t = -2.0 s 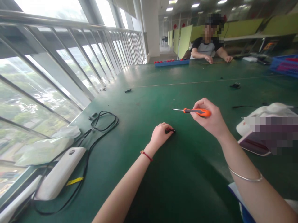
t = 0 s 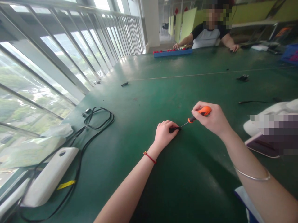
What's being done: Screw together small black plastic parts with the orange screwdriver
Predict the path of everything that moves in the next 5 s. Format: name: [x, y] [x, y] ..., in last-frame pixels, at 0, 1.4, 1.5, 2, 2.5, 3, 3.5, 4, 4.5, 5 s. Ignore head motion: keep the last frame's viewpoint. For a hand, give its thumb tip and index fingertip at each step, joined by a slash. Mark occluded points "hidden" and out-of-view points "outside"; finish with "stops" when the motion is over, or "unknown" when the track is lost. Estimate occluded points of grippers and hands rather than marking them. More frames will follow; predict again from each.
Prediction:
right hand: [192, 111]/[194, 117] [195, 107]/[195, 112] [195, 109]/[194, 108] [193, 112]/[193, 110] [192, 111]/[193, 114] [192, 113]/[192, 109] [194, 110]/[194, 114] [193, 113]/[194, 108] [191, 114]/[192, 114] [191, 113]/[192, 112]

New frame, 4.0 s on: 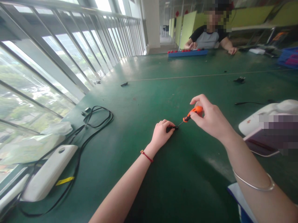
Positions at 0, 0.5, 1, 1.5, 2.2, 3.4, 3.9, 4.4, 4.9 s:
right hand: [190, 112]/[191, 108] [187, 113]/[189, 114] [188, 113]/[188, 112] [185, 112]/[188, 113] [186, 114]/[188, 114] [187, 113]/[187, 110] [186, 111]/[188, 113] [187, 111]/[188, 111] [189, 111]/[190, 110]

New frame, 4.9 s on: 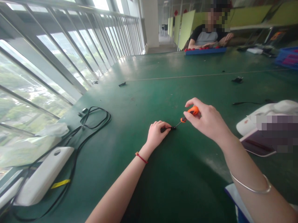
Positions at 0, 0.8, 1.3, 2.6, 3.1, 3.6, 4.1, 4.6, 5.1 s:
left hand: [169, 129]/[170, 129] [169, 129]/[171, 129] [168, 130]/[171, 129] [169, 130]/[170, 128] [174, 134]/[172, 134] [173, 135]/[175, 130] [171, 132]/[171, 131] stops
right hand: [186, 112]/[187, 111] [187, 112]/[187, 115] [185, 113]/[187, 110] [184, 113]/[186, 113] [181, 115]/[185, 122] stops

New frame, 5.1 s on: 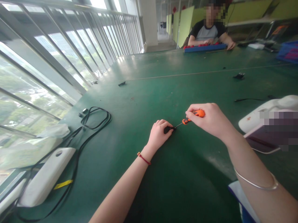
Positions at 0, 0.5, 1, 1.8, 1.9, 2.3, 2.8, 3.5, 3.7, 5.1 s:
orange and black screwdriver: [190, 118] [190, 119] [188, 115] [188, 117] [188, 116] [187, 115] [186, 114] [188, 116] [187, 115] [189, 117]
right hand: [186, 113]/[188, 119] [186, 113]/[188, 119] [184, 111]/[186, 110] [184, 110]/[186, 113] [185, 112]/[185, 110] [185, 112]/[185, 108] [182, 111]/[186, 111] [184, 112]/[185, 111] [183, 114]/[184, 108] [182, 113]/[184, 122]

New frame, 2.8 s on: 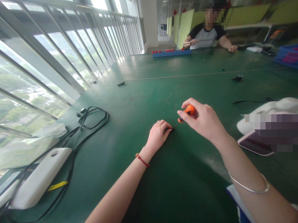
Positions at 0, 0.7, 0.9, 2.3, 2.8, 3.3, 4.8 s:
orange and black screwdriver: [184, 115] [186, 118] [185, 117] [187, 119] [180, 123] [178, 123] [188, 134]
left hand: [171, 129]/[171, 130] [169, 131]/[169, 131] [169, 131]/[169, 131] [168, 131]/[169, 129] [169, 130]/[169, 130] [169, 129]/[168, 129] [164, 128]/[166, 128]
right hand: [181, 113]/[184, 112] [182, 113]/[184, 112] [182, 115]/[183, 109] [181, 114]/[182, 123] [177, 128]/[174, 124] [175, 129]/[172, 127] [186, 132]/[186, 136]

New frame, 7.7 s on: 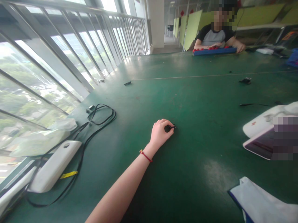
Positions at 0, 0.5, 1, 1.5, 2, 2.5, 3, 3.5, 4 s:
orange and black screwdriver: hidden hidden [218, 128] [187, 127] [186, 126] [186, 126] [186, 127] [187, 127] [193, 126]
small black plastic part: [170, 128] [171, 129] [159, 124] [116, 127] [113, 126] [113, 126] [114, 125] [114, 125] [133, 123]
left hand: [172, 129]/[173, 129] [173, 130]/[174, 130] [160, 126]/[162, 125] [120, 127]/[119, 126] [116, 124]/[115, 123] [116, 124]/[115, 123] [117, 125]/[115, 123] [117, 124]/[117, 124] [136, 124]/[137, 122]

